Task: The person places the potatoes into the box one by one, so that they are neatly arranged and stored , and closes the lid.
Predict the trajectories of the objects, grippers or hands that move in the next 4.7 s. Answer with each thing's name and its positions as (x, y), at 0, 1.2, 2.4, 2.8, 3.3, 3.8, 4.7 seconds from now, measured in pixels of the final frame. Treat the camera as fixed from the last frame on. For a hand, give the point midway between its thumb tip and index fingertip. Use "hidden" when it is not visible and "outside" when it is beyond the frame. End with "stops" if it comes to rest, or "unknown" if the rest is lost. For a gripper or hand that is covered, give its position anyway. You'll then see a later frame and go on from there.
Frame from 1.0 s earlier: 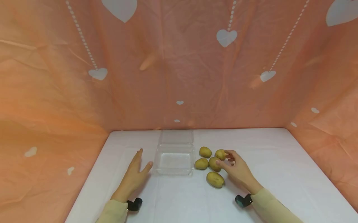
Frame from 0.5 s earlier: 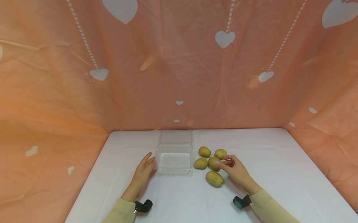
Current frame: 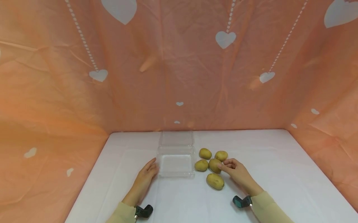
round brownish potato: (215, 165) (215, 164) (206, 152) (196, 150) (183, 152) (174, 157) (171, 160)
right hand: (219, 164) (214, 165) (205, 154) (195, 151) (181, 153) (172, 158) (171, 161)

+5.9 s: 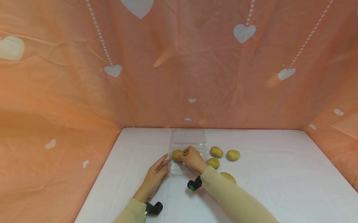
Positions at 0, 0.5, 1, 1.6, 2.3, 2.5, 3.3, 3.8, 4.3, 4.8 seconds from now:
large oblong potato: (228, 178) (228, 178) (228, 178) (228, 178) (226, 180) (226, 180) (226, 180) (228, 169) (212, 154) (199, 152)
right hand: (178, 156) (183, 151) (208, 158) (226, 172) (226, 177) (226, 179) (224, 180) (226, 168) (210, 155) (197, 153)

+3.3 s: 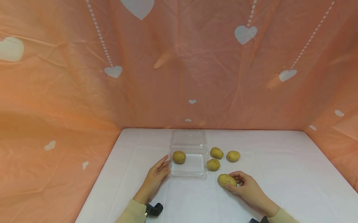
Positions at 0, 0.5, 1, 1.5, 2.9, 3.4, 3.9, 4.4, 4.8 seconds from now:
large oblong potato: (227, 181) (229, 170) (212, 155) (199, 153) (193, 156) stops
right hand: (225, 181) (227, 169) (211, 156) (197, 154) (190, 155) (191, 157) (191, 156) (206, 149) (219, 153)

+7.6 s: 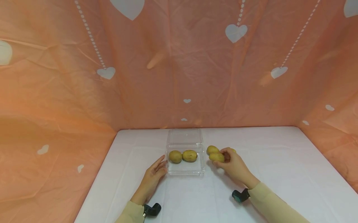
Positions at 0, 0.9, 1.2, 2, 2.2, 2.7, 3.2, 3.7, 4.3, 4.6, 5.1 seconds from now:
small yellow potato: (217, 158) (196, 154) (188, 157) (177, 161) (177, 162) (177, 164) (174, 166) stops
right hand: (215, 159) (194, 155) (186, 158) (176, 163) (175, 164) (175, 165) (176, 169) (176, 167) (194, 151) (206, 151) (222, 150)

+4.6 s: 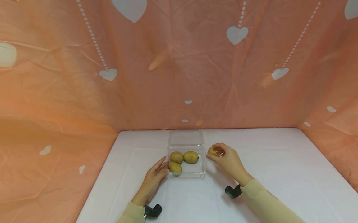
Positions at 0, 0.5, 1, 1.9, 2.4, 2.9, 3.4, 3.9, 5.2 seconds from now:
pale yellow potato: (231, 155) (231, 155) (231, 155) (230, 155) (231, 155) (232, 153) (225, 147) (207, 149) (188, 164)
right hand: (207, 152) (223, 151) (230, 151) (229, 155) (229, 155) (230, 153) (223, 147) (204, 150) (184, 164)

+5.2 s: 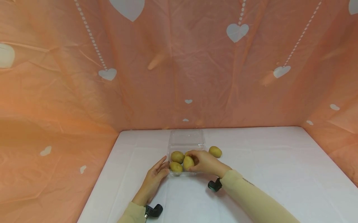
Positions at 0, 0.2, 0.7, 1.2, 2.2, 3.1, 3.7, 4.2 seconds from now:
right hand: (185, 164) (185, 166) (186, 167) (186, 166) (207, 146) (213, 145) (212, 147) (212, 152)

